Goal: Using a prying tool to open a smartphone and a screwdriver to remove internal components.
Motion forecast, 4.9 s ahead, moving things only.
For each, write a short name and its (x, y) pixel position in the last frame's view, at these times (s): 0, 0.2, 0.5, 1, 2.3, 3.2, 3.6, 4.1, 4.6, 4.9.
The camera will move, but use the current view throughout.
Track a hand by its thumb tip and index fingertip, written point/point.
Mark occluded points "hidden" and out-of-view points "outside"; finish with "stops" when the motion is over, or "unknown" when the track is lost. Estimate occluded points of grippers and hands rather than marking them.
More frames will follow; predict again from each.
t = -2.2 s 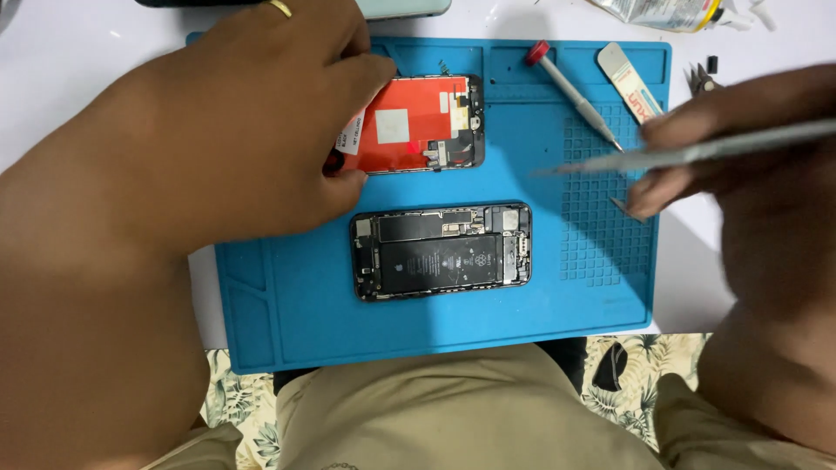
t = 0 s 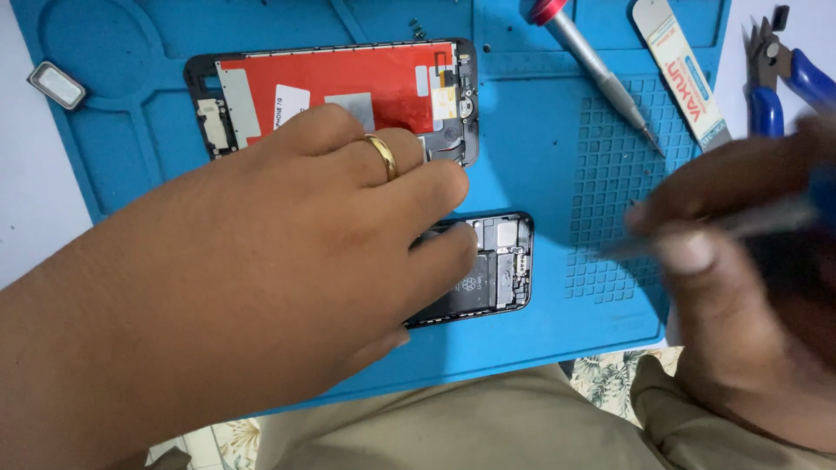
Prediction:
silver screwdriver with blue cap: hidden (676, 130) (742, 43) outside (683, 57) stops
silver screwdriver with red cap: (598, 72) (598, 72) (598, 72) (581, 55) (632, 251) (593, 284) (591, 289) (550, 292) (535, 285) (527, 280)
left hand: (402, 314)/(426, 259) (393, 331)/(436, 264) (393, 350)/(434, 259) (393, 351)/(433, 264) (356, 310)/(365, 239) (325, 258)/(310, 232) (339, 260)/(330, 218) (350, 287)/(351, 218) (348, 285)/(352, 219) (341, 282)/(351, 223)

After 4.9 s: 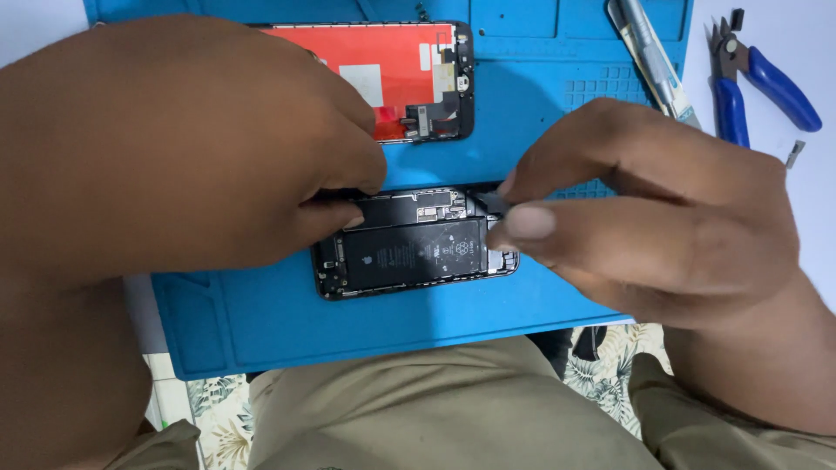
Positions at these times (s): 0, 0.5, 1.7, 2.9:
silver screwdriver with red cap: (503, 209) hidden (591, 210) (579, 218)
left hand: (339, 239)/(350, 190) (342, 242)/(333, 201) (310, 229)/(325, 201) (133, 209)/(160, 192)
right hand: (533, 233)/(526, 218) (559, 203)/(519, 203) (554, 219)/(529, 188) (541, 223)/(516, 197)

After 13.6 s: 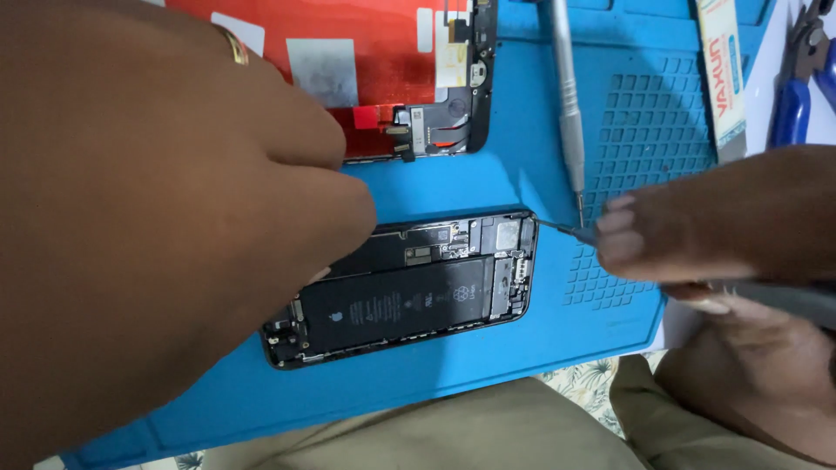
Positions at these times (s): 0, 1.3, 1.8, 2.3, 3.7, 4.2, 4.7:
silver screwdriver with blue cap: (745, 287) (686, 40) stops
teal and black screwdriver: hidden hidden hidden (796, 328) hidden hidden (709, 309)

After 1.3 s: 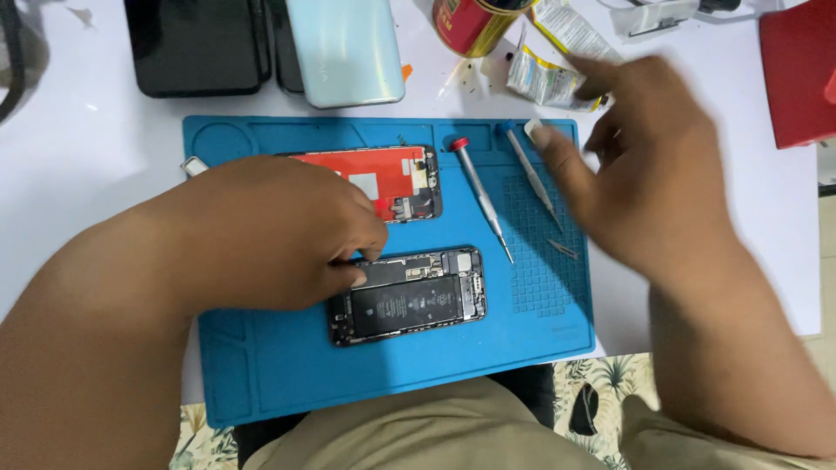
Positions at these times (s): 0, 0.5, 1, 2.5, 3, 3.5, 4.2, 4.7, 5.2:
teal and black screwdriver: hidden hidden (539, 261) hidden hidden (530, 273) (521, 262) (515, 220) (510, 181)
left hand: (355, 279)/(342, 277) (329, 278)/(314, 271) (325, 308)/(338, 257) (287, 257)/(293, 234) (292, 267)/(295, 243) (319, 259)/(320, 236) (324, 247)/(324, 224) (345, 282)/(341, 241) (338, 279)/(327, 238)

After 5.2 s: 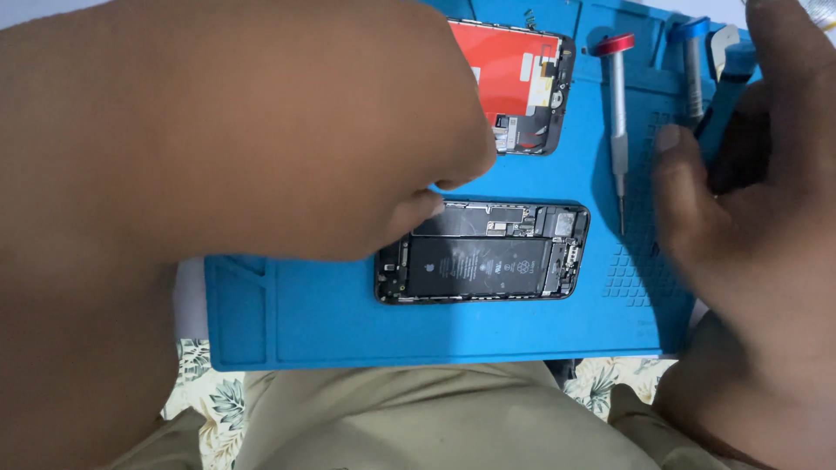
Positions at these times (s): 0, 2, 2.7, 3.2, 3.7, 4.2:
teal and black screwdriver: (721, 115) (642, 132) stops
silver screwdriver with green cap: hidden hidden (676, 268) (666, 267) (598, 268) (594, 255)
left hand: (407, 207)/(399, 147) (435, 212)/(421, 167) (377, 210)/(404, 113) (392, 191)/(397, 118) (436, 199)/(406, 156) (454, 197)/(468, 119)

